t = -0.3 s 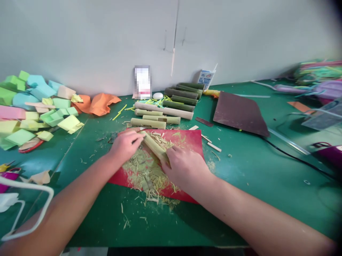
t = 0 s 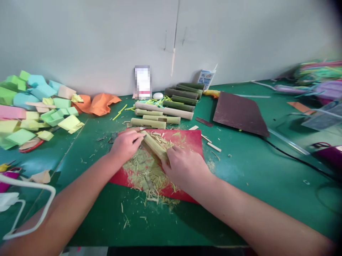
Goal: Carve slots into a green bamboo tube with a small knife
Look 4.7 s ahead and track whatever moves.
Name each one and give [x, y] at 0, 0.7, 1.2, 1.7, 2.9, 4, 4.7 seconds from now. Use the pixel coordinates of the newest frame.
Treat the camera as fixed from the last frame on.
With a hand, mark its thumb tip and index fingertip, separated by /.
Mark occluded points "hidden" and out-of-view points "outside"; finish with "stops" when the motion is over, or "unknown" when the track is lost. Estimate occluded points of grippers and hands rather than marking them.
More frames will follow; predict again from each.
small sandpaper scrap: [142, 134] [153, 151] [145, 139] [141, 134] [154, 154] hidden [135, 135]
left hand: [146, 144]/[150, 140] [148, 146]/[152, 141] [145, 142]/[149, 139] [145, 144]/[149, 142] [148, 148]/[151, 146] [137, 141]/[137, 146] [134, 133]/[137, 135]
right hand: [165, 158]/[170, 162] [165, 158]/[170, 161] [164, 161]/[168, 160] [163, 162]/[167, 160] [163, 164]/[167, 161] [162, 166]/[168, 163] [162, 159]/[170, 158]

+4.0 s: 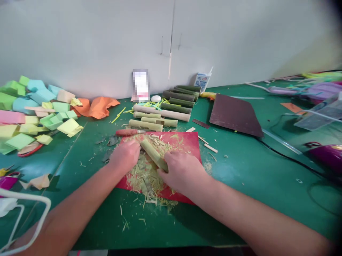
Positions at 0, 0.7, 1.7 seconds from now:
pale scraped bamboo tube: [154, 154] [153, 149] [153, 147]
small sandpaper scrap: hidden [133, 135] [143, 138]
left hand: [135, 141]/[135, 145] [133, 133]/[136, 135] [143, 143]/[147, 139]
right hand: [160, 165]/[166, 162] [160, 159]/[168, 157] [164, 158]/[167, 155]

